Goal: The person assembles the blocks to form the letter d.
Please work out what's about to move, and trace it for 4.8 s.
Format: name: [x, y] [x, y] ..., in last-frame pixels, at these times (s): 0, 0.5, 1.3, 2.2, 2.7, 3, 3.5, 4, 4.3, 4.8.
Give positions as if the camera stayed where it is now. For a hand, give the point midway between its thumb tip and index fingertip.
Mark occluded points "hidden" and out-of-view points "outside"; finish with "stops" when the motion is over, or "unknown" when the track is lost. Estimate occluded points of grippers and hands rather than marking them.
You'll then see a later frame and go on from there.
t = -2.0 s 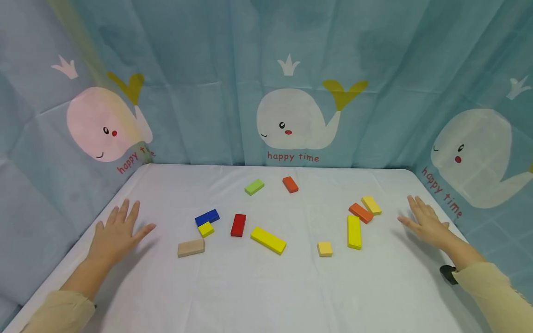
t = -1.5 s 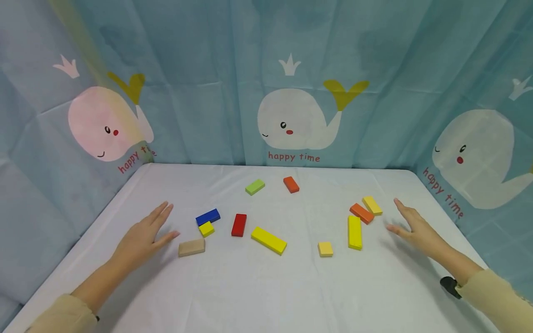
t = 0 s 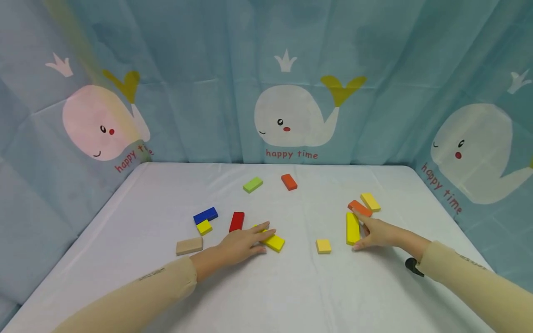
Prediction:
long yellow block: [352, 228] [353, 229] [329, 216] [298, 224] [296, 223] [296, 222] [296, 222] [296, 233] [296, 239] [295, 240]
long yellow block: [269, 239] [270, 240] [270, 241] [269, 240] [271, 241] [287, 259] [301, 282] stops
left hand: [266, 245] [265, 241] [265, 241] [265, 242] [265, 244] [279, 261] [294, 286] [293, 296] stops
right hand: [348, 231] [349, 231] [323, 218] [292, 217] [291, 216] [290, 217] [291, 217] [289, 228] [289, 236] [288, 235]

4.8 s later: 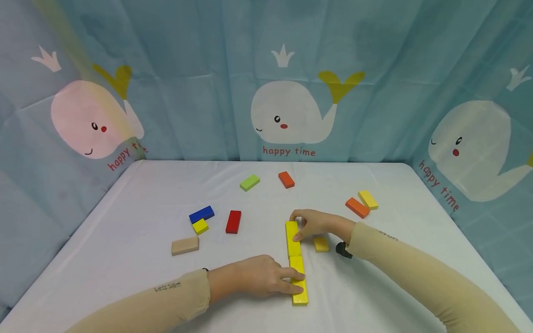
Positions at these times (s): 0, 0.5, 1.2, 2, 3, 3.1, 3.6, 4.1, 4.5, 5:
orange block: [357, 207] [357, 207] [357, 207] [357, 207] [358, 206] [351, 203] [300, 207] [292, 212] stops
left hand: [289, 296] [291, 268] [296, 259] stops
right hand: [286, 234] [291, 227] [331, 217] [352, 204] [351, 201] [344, 197] [298, 201] [286, 210] [286, 210] [312, 197]

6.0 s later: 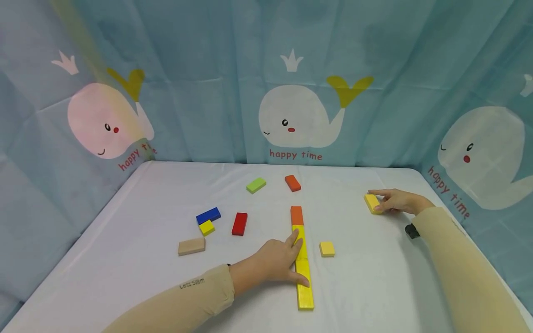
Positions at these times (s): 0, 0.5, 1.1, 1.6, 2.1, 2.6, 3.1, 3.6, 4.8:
pale yellow rectangular block: [373, 203] [377, 205] [322, 195] [295, 197] stops
red-orange block: [292, 182] [292, 182] [292, 182] [292, 182] [292, 182] [291, 181] [277, 182] [272, 204] [272, 204]
left hand: [302, 265] [301, 264] [302, 265] [301, 266] [302, 266] [302, 266] [302, 266] [302, 266] [313, 263]
right hand: [369, 201] [371, 203] [319, 191] [293, 194] [292, 197] [293, 186] [277, 187] [281, 194] [297, 214]

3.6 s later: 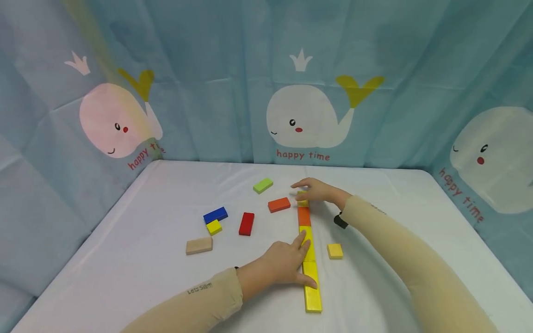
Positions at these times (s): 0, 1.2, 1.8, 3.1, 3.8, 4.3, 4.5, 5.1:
small pale yellow square block: [335, 251] [335, 251] [336, 249] [260, 235] [260, 235] [260, 235] [260, 235] [258, 227]
natural wood block: [199, 245] [199, 245] [199, 245] hidden [204, 244] [216, 244] [235, 252] [276, 241]
left hand: [309, 268] [320, 265] [332, 262] [232, 234] [203, 243] [212, 250] [231, 255] [273, 247]
right hand: [288, 194] [305, 215] [306, 214] [298, 235] unknown

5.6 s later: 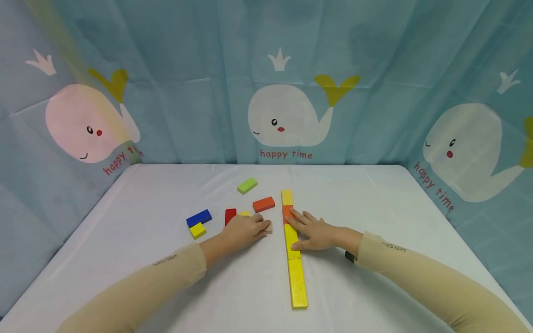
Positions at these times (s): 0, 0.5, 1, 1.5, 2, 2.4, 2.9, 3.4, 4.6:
red-orange block: [263, 203] [263, 203] [263, 203] [263, 203] [266, 203] [266, 202] [255, 208] [247, 233] hidden
natural wood block: [266, 228] [275, 222] [277, 221] [275, 221] stops
left hand: [263, 232] [270, 226] [271, 226] [271, 226] [260, 209] [259, 211] [247, 218] [239, 243] [263, 240]

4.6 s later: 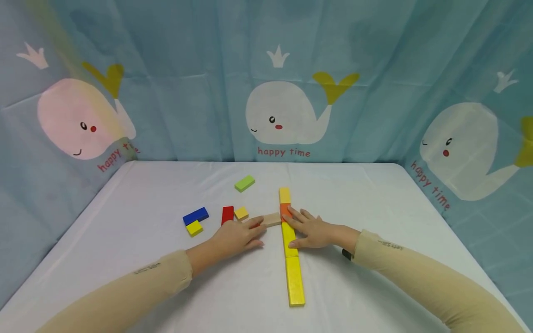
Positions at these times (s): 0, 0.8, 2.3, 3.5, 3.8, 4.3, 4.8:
dark red block: [227, 216] [227, 216] [229, 217] [224, 248] [228, 247] stops
left hand: [260, 238] [248, 236] [222, 225] [217, 259] [219, 258] stops

